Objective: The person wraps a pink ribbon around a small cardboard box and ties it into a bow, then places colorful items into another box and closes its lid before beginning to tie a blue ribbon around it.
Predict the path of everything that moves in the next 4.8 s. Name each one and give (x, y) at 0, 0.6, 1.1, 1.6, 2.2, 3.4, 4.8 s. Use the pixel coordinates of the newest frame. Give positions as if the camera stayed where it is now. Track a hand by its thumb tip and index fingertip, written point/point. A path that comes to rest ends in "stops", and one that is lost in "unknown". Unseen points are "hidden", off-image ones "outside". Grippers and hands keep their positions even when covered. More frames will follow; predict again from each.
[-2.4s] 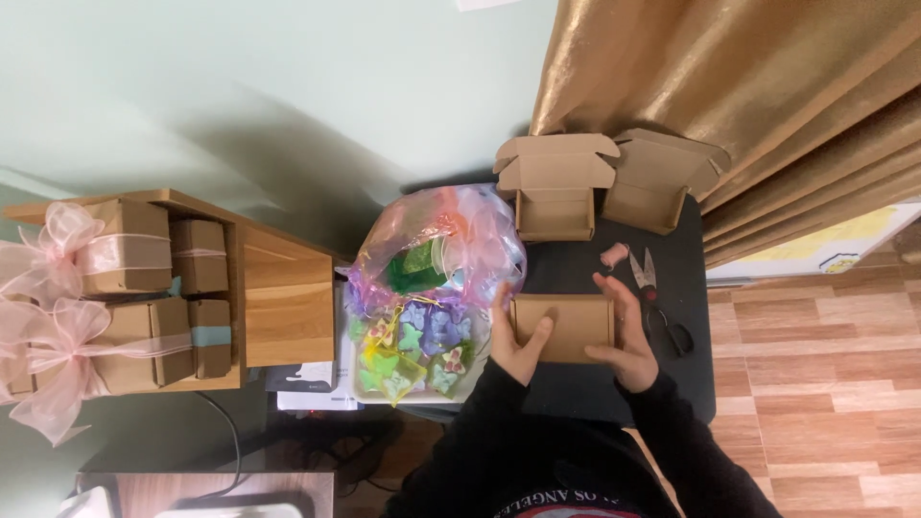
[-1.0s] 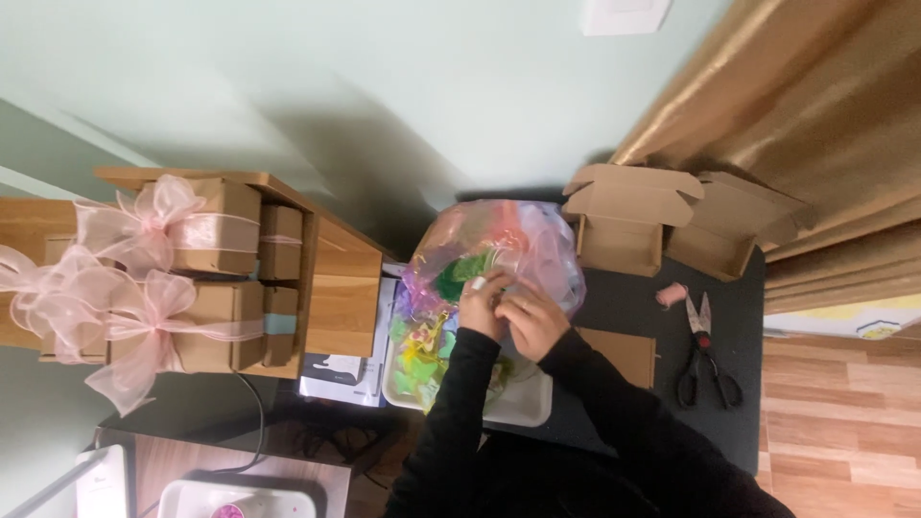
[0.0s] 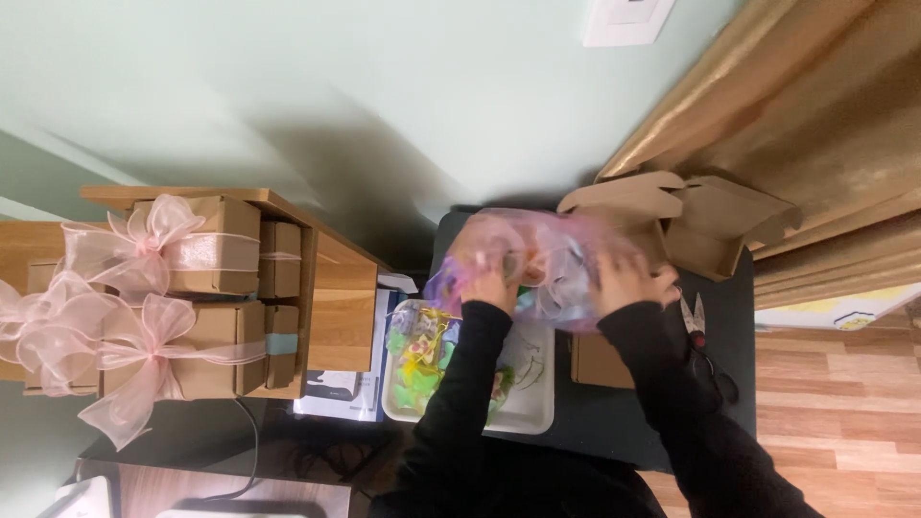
small closed cardboard box: (602, 360) (602, 360) (602, 360) (602, 360) (602, 360) (602, 360) (629, 363)
light blue satin ribbon: (567, 292) (567, 292) (567, 292) (584, 269) (706, 273) (653, 407) (665, 365)
pink plastic bag of ribbons: (525, 265) (517, 274) (517, 273) (524, 280) (509, 282) stops
left hand: (518, 278)/(499, 251) (546, 304)/(552, 277) (515, 291)/(511, 274) (521, 304)/(514, 266) (585, 336)/(581, 335) (648, 412)/(654, 394) (612, 395)/(603, 333)
right hand: (592, 288)/(606, 232) (581, 324)/(572, 303) (586, 310)/(581, 297) (614, 266)/(612, 256) (867, 260)/(871, 253) (660, 419)/(638, 406) (715, 337)/(710, 340)

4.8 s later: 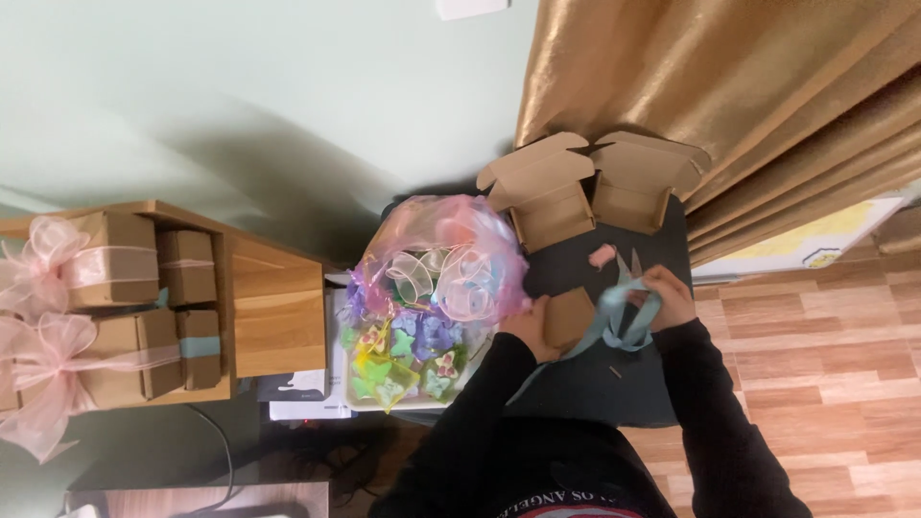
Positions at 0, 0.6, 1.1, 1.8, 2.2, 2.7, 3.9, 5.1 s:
small closed cardboard box: (567, 319) (562, 313) (574, 324) (590, 317) (574, 328) (565, 333) stops
light blue satin ribbon: (604, 317) (617, 316) (619, 304) (630, 310) (617, 314) (599, 332) (632, 330) (598, 302)
left hand: (559, 352)/(545, 295) (530, 311)/(574, 313) (541, 324)/(579, 328) (550, 334)/(554, 349) (523, 333)/(515, 340) (515, 327)/(512, 337) (510, 326)/(526, 308) (550, 300)/(561, 252)
right hand: (648, 284)/(644, 287) (626, 309)/(623, 312) (593, 328)/(586, 323) (602, 318)/(602, 310) (580, 331)/(596, 320) (605, 340)/(605, 326) (659, 299)/(645, 303) (577, 305)/(574, 329)

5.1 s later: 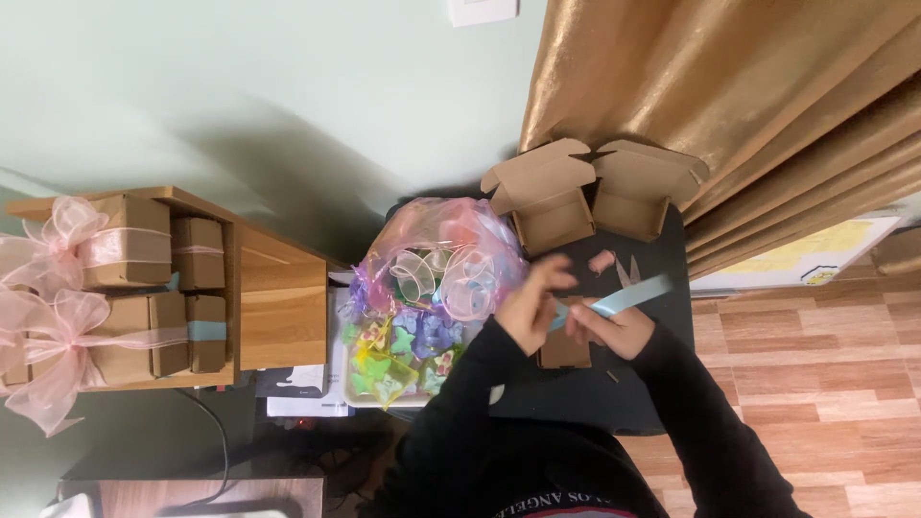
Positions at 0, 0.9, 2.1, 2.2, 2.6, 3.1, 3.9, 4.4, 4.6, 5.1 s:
light blue satin ribbon: (597, 307) (588, 319) (575, 310) (573, 309) (573, 309) (576, 315) (570, 311) (567, 334) stops
left hand: (550, 303)/(562, 255) (563, 336)/(559, 327) (556, 329)/(554, 320) (561, 332)/(560, 314) (551, 322)/(548, 312) (569, 333)/(566, 324) (535, 311)/(540, 294) (497, 320)/(499, 315) (508, 331)/(497, 318) (517, 338)/(513, 323)
right hand: (576, 309)/(573, 333) (570, 325)/(558, 325) (585, 307)/(572, 305) (584, 304)/(572, 302) (584, 306)/(571, 302) (581, 311)/(581, 306) (596, 304)/(584, 296) (648, 291)/(640, 304) (651, 282)/(644, 293) (632, 312)/(656, 291)

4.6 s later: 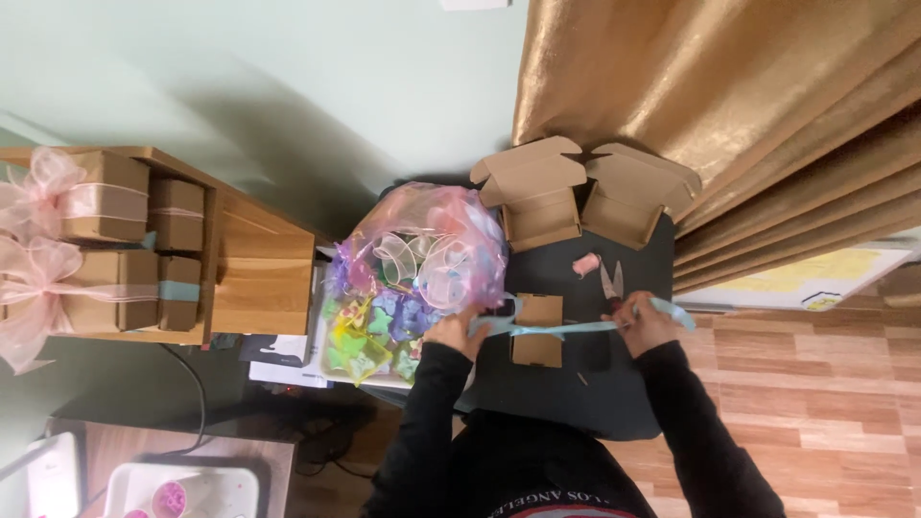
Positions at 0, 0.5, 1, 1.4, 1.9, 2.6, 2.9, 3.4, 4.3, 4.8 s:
small closed cardboard box: (537, 331) (537, 331) (537, 331) (548, 335) (544, 333) (546, 334) (546, 330) (550, 333) (550, 340) (562, 339)
light blue satin ribbon: (547, 329) (551, 335) (546, 332) (547, 334) (545, 334) (539, 331) (543, 331) (548, 337) (549, 341) (567, 343)
left hand: (489, 325)/(480, 311) (498, 333)/(496, 317) (520, 335)/(508, 327) (505, 323)/(495, 332) (498, 321)/(490, 325) (511, 320)/(501, 336) (505, 321)/(493, 331) (530, 305)/(532, 318) (549, 298)/(549, 290) (529, 312)/(534, 308)
right hand: (640, 290)/(631, 300) (617, 319)/(644, 299) (568, 336)/(572, 323) (572, 333)/(574, 335) (574, 336)/(576, 337) (574, 327)/(577, 326) (576, 330)/(579, 328) (580, 347)/(583, 348) (563, 376)/(558, 378) (593, 364)/(590, 355)

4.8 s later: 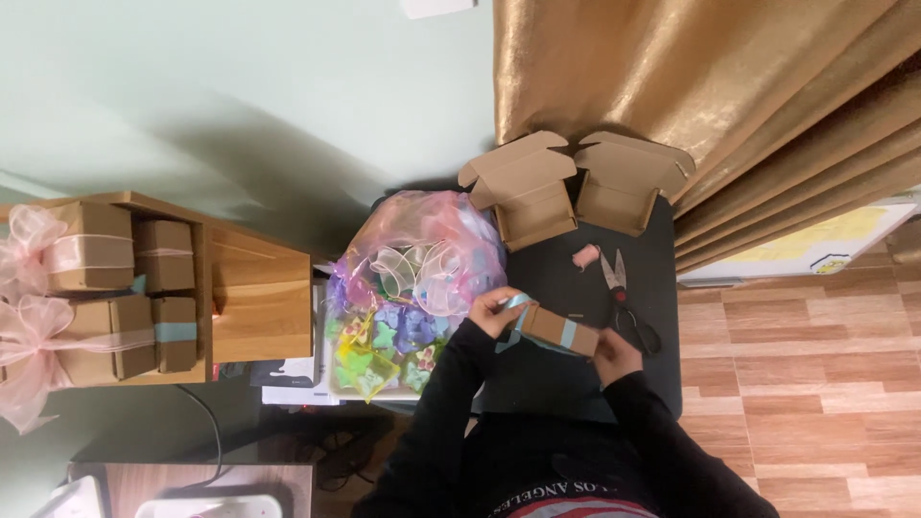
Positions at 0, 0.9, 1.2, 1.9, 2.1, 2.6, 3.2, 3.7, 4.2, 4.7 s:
small closed cardboard box: (558, 331) (545, 340) (544, 339) (552, 334) (541, 333) (538, 329) (537, 335) (537, 335) (535, 329) (537, 326)
light blue satin ribbon: (566, 334) (544, 340) (541, 339) (581, 296) (584, 296) (598, 298) (571, 278) (533, 310) (483, 324) (458, 331)
left hand: (523, 308)/(528, 303) (516, 331)/(524, 318) (526, 335)/(534, 325) (562, 341)/(556, 313) (582, 367)/(567, 299) (574, 361)/(563, 302) (551, 314)/(559, 295) (556, 295)/(561, 283) (475, 301)/(488, 295) (400, 292)/(402, 284)
right hand: (595, 352)/(591, 343) (593, 346)/(590, 336) (592, 335)/(570, 334) (577, 304)/(568, 312) (578, 305)/(570, 311) (597, 299)/(594, 313) (572, 279)/(555, 277) (540, 331)/(529, 311) (526, 370)/(512, 310) (527, 354)/(521, 299)

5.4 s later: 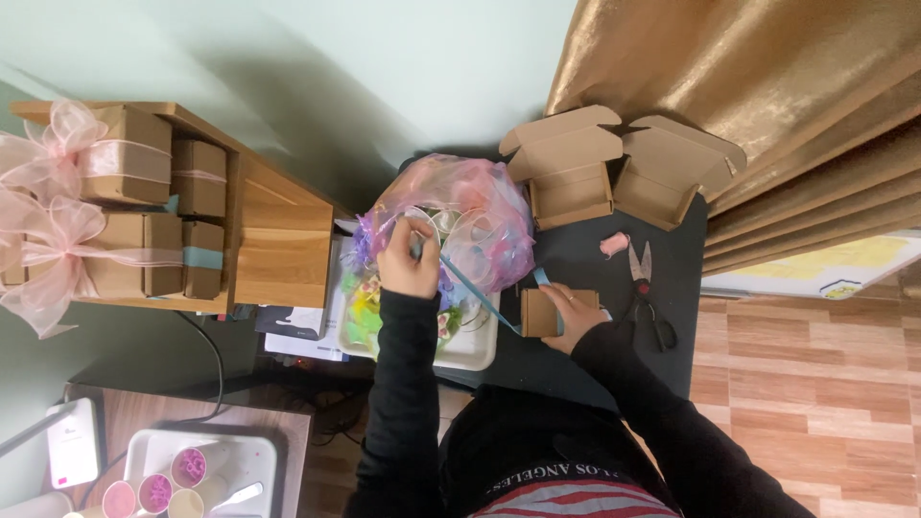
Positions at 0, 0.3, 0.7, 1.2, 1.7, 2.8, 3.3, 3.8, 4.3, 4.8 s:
light blue satin ribbon: (482, 296) (482, 297) (473, 296) (508, 319) (498, 311) (497, 303) (502, 305) (510, 306) (556, 285) (613, 281)
left hand: (428, 238)/(426, 235) (416, 226)/(417, 223) (399, 230)/(398, 228) (496, 297)/(491, 287) (520, 314)/(519, 334) (514, 303)/(517, 301) (500, 310)/(489, 295) (501, 308)/(498, 298) (552, 301)/(558, 289) (595, 305)/(616, 289)
right hand: (546, 341)/(545, 286) (552, 342)/(550, 286) (555, 343)/(555, 286) (551, 341)/(553, 285) (549, 344)/(548, 288) (552, 346)/(546, 292) (547, 344)/(545, 290) (548, 335)/(551, 286) (599, 285)/(592, 277) (572, 307)/(564, 289)

